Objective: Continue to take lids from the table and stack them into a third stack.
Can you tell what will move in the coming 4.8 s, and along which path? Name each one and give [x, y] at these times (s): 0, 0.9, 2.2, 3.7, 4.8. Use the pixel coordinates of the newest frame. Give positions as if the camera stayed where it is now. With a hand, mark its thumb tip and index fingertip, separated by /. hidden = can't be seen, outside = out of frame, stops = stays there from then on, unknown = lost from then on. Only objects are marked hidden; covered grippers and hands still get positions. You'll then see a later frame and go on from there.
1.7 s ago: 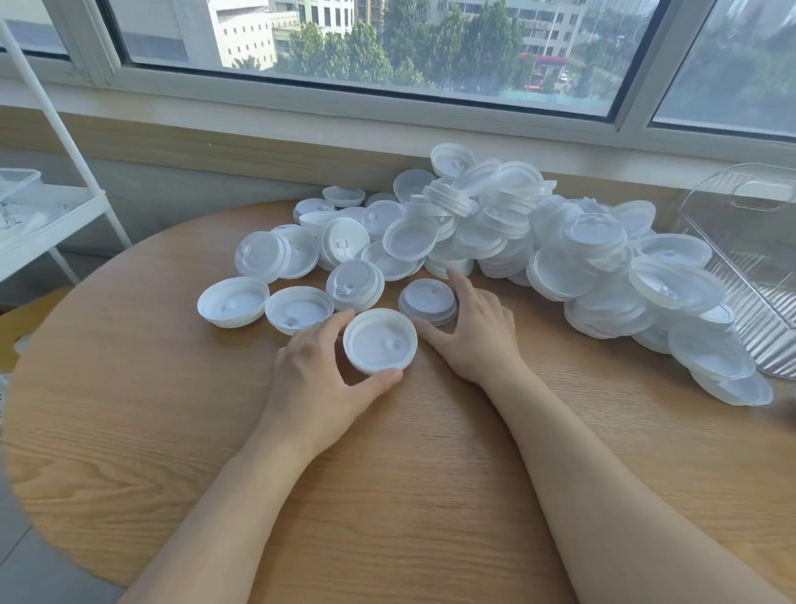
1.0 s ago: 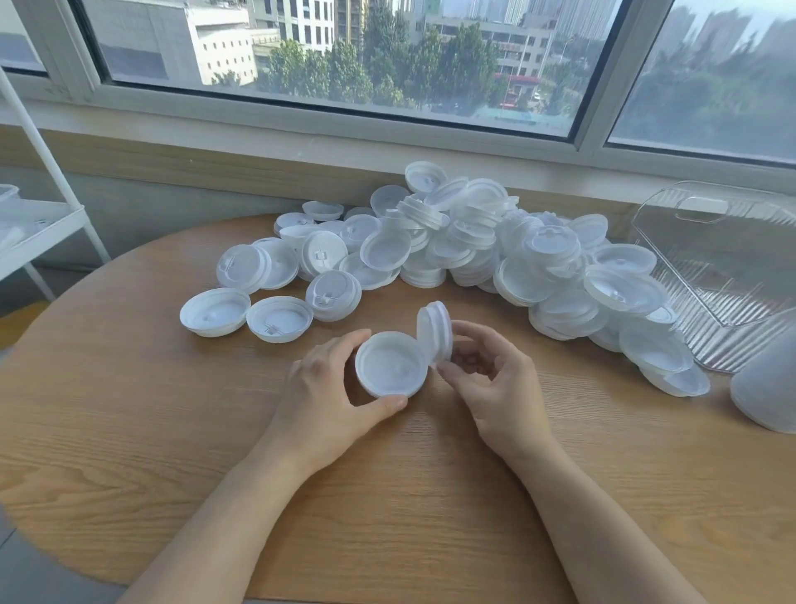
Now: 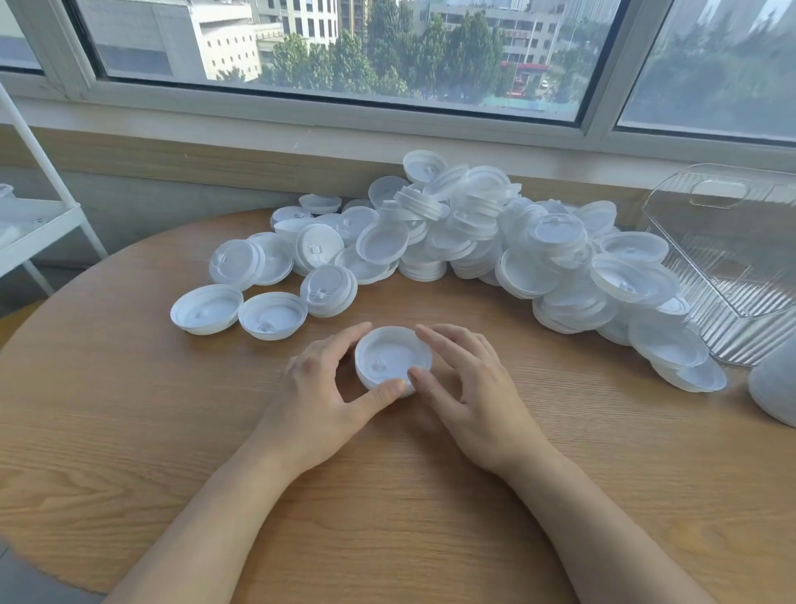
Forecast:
white plastic lid: hidden hidden [440, 308] [393, 354] [396, 359]
right hand: [414, 368]/[416, 328] [500, 326]/[505, 297] [453, 343]/[462, 285] [427, 349]/[426, 327] [434, 327]/[461, 279]

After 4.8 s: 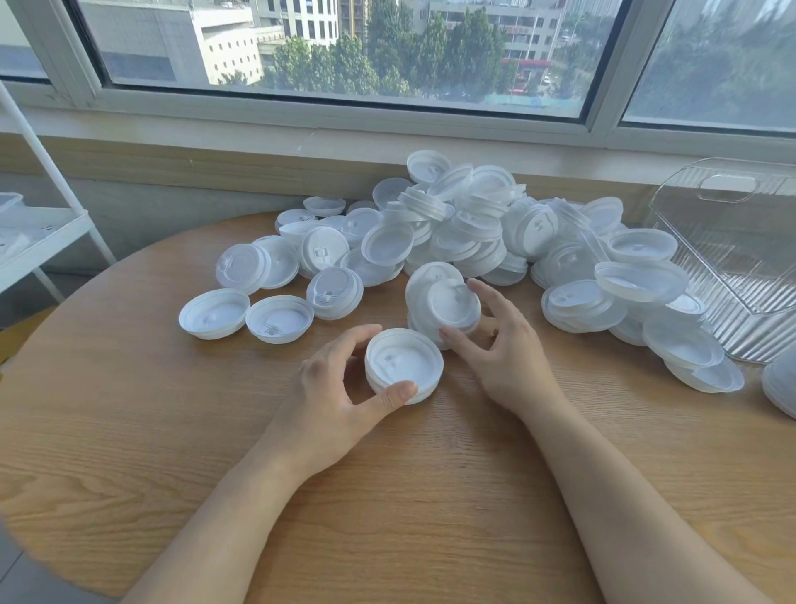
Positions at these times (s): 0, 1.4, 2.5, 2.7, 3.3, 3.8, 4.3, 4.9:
stack of white plastic lids: [403, 366] [396, 368] [387, 358] stops
white plastic lid: [451, 306] [399, 352] [387, 350] [388, 352] [391, 352] [392, 352] hidden hidden
white plastic lid: hidden [433, 312] [435, 315] [441, 319] [478, 295] [476, 305] [406, 332] [395, 347]
left hand: [419, 386]/[384, 326] [411, 396]/[386, 321] [412, 387]/[372, 312] [410, 389]/[373, 314] [414, 393]/[375, 314] [414, 395]/[378, 316] [417, 393]/[387, 313] [398, 365]/[380, 305]
right hand: [441, 329]/[468, 279] [427, 375]/[421, 362] [455, 353]/[451, 320] [461, 353]/[453, 339] [480, 333]/[480, 334] [482, 326]/[483, 330] [432, 357]/[434, 360] [421, 363]/[420, 319]

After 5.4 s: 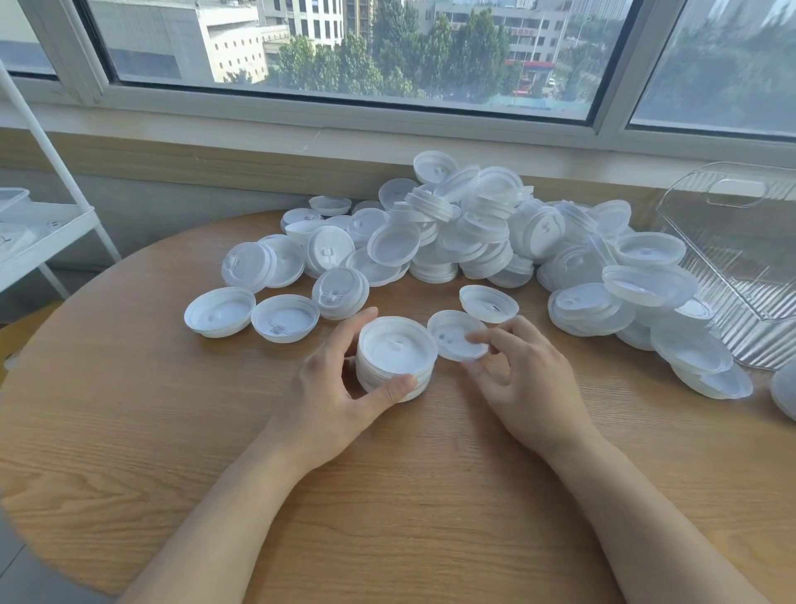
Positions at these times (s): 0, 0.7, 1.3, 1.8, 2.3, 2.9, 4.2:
stack of white plastic lids: [396, 359] [395, 363] [399, 358] [401, 358] [400, 356] [399, 362] [443, 345]
white plastic lid: [456, 335] [406, 334] [403, 342] [403, 344] [404, 342] hidden hidden
white plastic lid: [489, 304] [489, 304] [489, 304] [489, 304] [490, 311] [418, 320] [449, 330]
left hand: [413, 382]/[378, 307] [414, 377]/[388, 305] [409, 370]/[385, 300] [410, 374]/[385, 306] [407, 374]/[385, 307] [411, 364]/[387, 301] [456, 363]/[429, 294]
right hand: [464, 359]/[466, 341] [436, 360]/[429, 359] [439, 353]/[435, 313] [454, 342]/[448, 317] [495, 348]/[493, 336] [445, 349]/[441, 342] [520, 326]/[536, 281]

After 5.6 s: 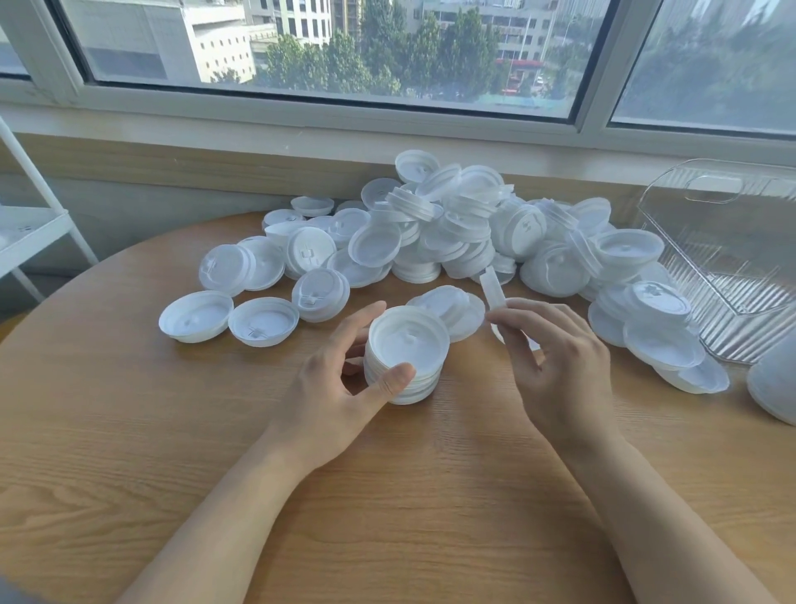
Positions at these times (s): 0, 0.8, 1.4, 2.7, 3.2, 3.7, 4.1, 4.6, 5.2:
stack of white plastic lids: [405, 355] [401, 361] [406, 356] [407, 354] [406, 354] [403, 356] [403, 353] [373, 348] [378, 347]
white plastic lid: [494, 296] [410, 335] [411, 335] [411, 336] [410, 336] hidden hidden hidden hidden
white plastic lid: [520, 331] [520, 331] [520, 331] [519, 323] [478, 289] [408, 332] [406, 334] [371, 329] [377, 329]
left hand: [412, 371]/[387, 303] [416, 376]/[389, 302] [401, 356]/[390, 300] [403, 354]/[384, 296] [403, 358]/[385, 298] [405, 357]/[383, 294] [403, 357]/[386, 296] [381, 355]/[355, 291] [388, 353]/[360, 290]
right hand: [508, 324]/[496, 316] [435, 360]/[422, 356] [442, 343]/[446, 300] [522, 351]/[518, 342] [493, 328]/[491, 321] [441, 351]/[432, 324] [432, 342]/[433, 307] [427, 321]/[447, 267] [419, 344]/[453, 267]

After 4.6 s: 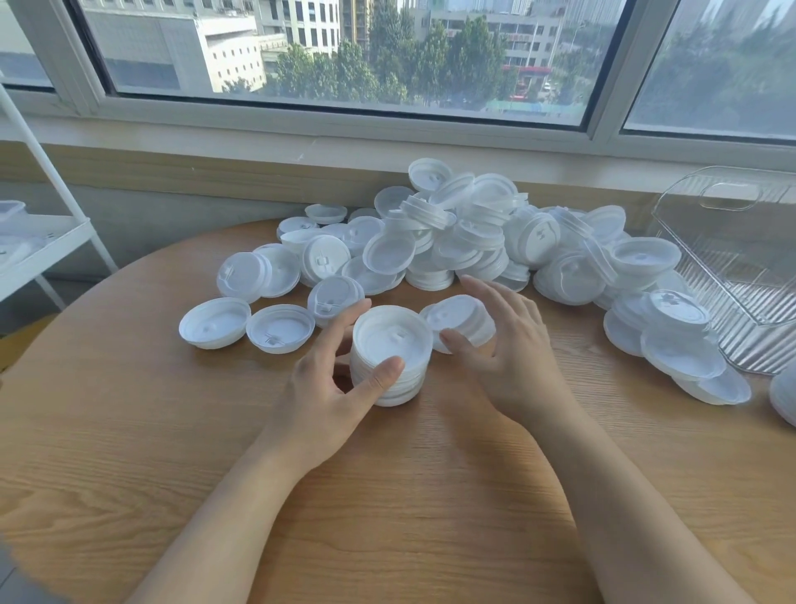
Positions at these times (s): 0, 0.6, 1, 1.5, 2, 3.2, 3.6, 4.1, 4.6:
white plastic lid: [454, 316] [454, 320] [447, 312] [420, 318] [406, 339] [407, 340] hidden hidden hidden
white plastic lid: hidden hidden hidden [463, 324] [463, 324] [482, 299] [410, 324] [409, 332] [407, 338]
left hand: [400, 363]/[372, 300] [406, 362]/[377, 299] [412, 369]/[384, 301] [413, 368]/[385, 301] [412, 365]/[383, 294] [410, 367]/[386, 302] [411, 365]/[391, 305] [405, 357]/[387, 295] [399, 362]/[383, 308]
right hand: [443, 330]/[463, 276] [435, 353]/[469, 275] [455, 340]/[485, 266] [436, 353]/[430, 338] [439, 336]/[436, 299] [494, 325]/[492, 314] [441, 351]/[431, 344] [443, 342]/[439, 305] [441, 343]/[436, 312]

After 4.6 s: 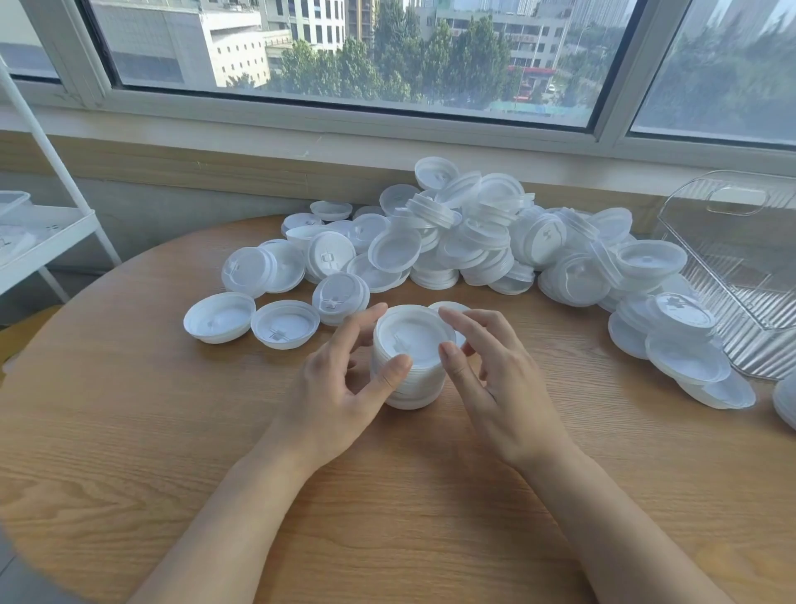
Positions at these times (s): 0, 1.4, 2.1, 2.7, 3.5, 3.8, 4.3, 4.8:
stack of white plastic lids: [412, 357] [413, 359] [414, 357] [331, 364] [194, 365] [216, 368] [285, 368] [308, 366]
white plastic lid: [453, 320] [420, 328] [418, 335] [330, 341] [185, 342] [209, 346] [276, 343] hidden
white plastic lid: [285, 324] [285, 324] [285, 324] [285, 324] [288, 322] [312, 339] [333, 315] [317, 329]
left hand: [406, 360]/[389, 306] [412, 360]/[391, 296] [409, 356]/[394, 301] [347, 374]/[320, 300] [213, 371]/[175, 301] [233, 377]/[201, 303] [303, 376]/[272, 297] [319, 374]/[287, 290]
right hand: [447, 342]/[442, 310] [452, 350]/[442, 339] [448, 336]/[439, 303] [371, 337]/[366, 303] [308, 345]/[302, 335] [324, 359]/[321, 355] [357, 353]/[347, 342] [352, 354]/[338, 334]

